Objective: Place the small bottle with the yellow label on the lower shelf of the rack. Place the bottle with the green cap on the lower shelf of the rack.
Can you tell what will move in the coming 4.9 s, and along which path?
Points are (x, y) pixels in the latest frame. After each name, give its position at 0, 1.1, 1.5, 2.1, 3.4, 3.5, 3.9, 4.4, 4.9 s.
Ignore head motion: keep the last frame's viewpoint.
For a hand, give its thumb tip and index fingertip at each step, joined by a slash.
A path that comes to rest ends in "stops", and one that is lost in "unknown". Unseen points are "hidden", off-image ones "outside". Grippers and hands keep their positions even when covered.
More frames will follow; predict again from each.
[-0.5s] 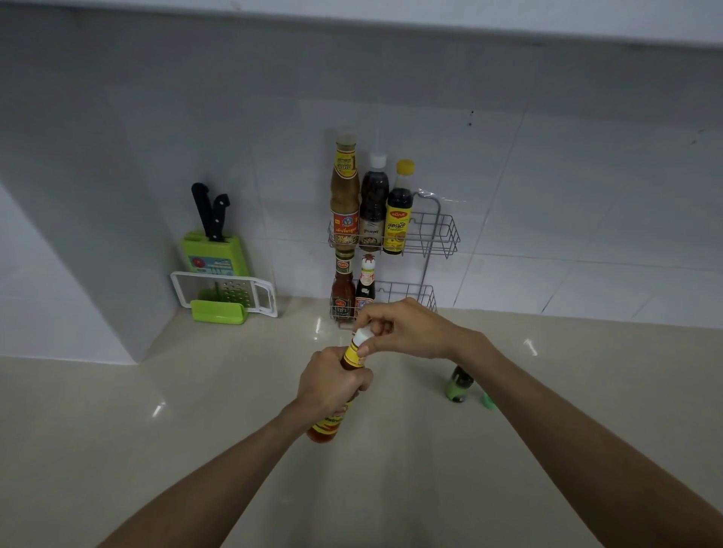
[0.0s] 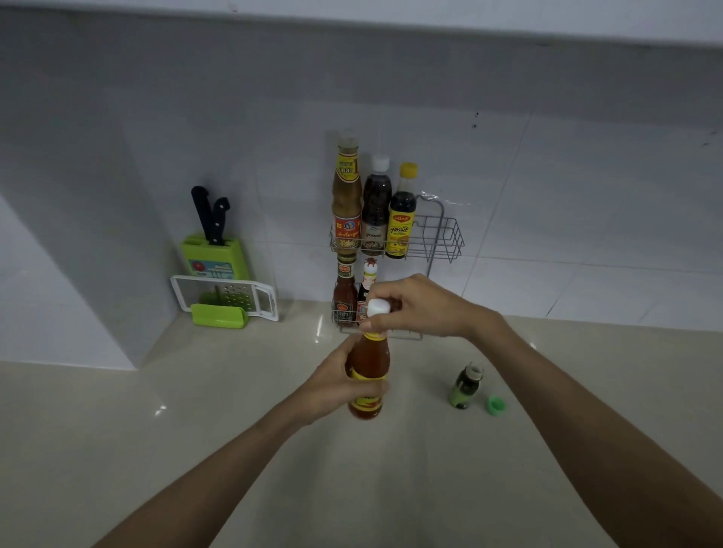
small yellow-label sauce bottle with white cap: (368, 366) (392, 289) (389, 295) stops
small dark bottle with green label: (465, 388) (465, 388) (465, 388) (465, 388) (468, 379) (467, 380) (434, 368) (405, 385) (403, 384)
green bottle cap: (496, 406) hidden hidden hidden (493, 401) (494, 392) (459, 352) (432, 347) (435, 351)
left hand: (388, 387)/(382, 349) (374, 309)/(364, 280) (377, 312)/(369, 281) (374, 317)/(369, 284) (473, 394)/(473, 374) (473, 393)/(471, 375) (449, 378)/(450, 358) (429, 379)/(434, 366) (427, 382)/(431, 369)
right hand: (362, 323)/(375, 318) (389, 291)/(397, 281) (382, 286)/(394, 276) (387, 294)/(395, 282) (493, 405)/(490, 390) (493, 400)/(490, 382) (461, 360)/(451, 341) (436, 355)/(422, 341) (423, 334)/(419, 326)

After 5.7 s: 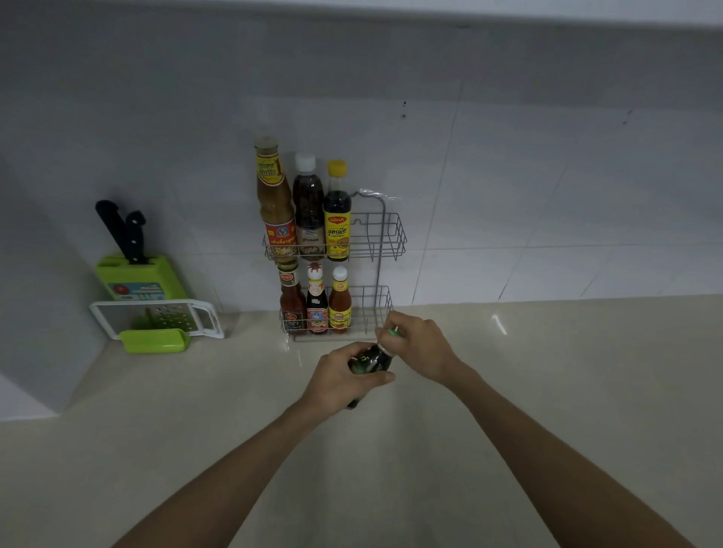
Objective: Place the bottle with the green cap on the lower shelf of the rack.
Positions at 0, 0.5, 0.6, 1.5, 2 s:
small dark bottle with green label: (367, 367) (366, 357) (367, 346) (359, 311) (359, 310)
green bottle cap: (394, 333) (379, 317) (382, 314) (360, 291) (361, 292)
left hand: (395, 375)/(385, 352) (380, 381)/(363, 365) (379, 379)/(364, 352) (354, 330)/(336, 298) (328, 334)/(332, 308)
right hand: (380, 334)/(392, 340) (364, 341)/(372, 325) (367, 336)/(373, 321) (358, 308)/(362, 296) (371, 327)/(371, 299)

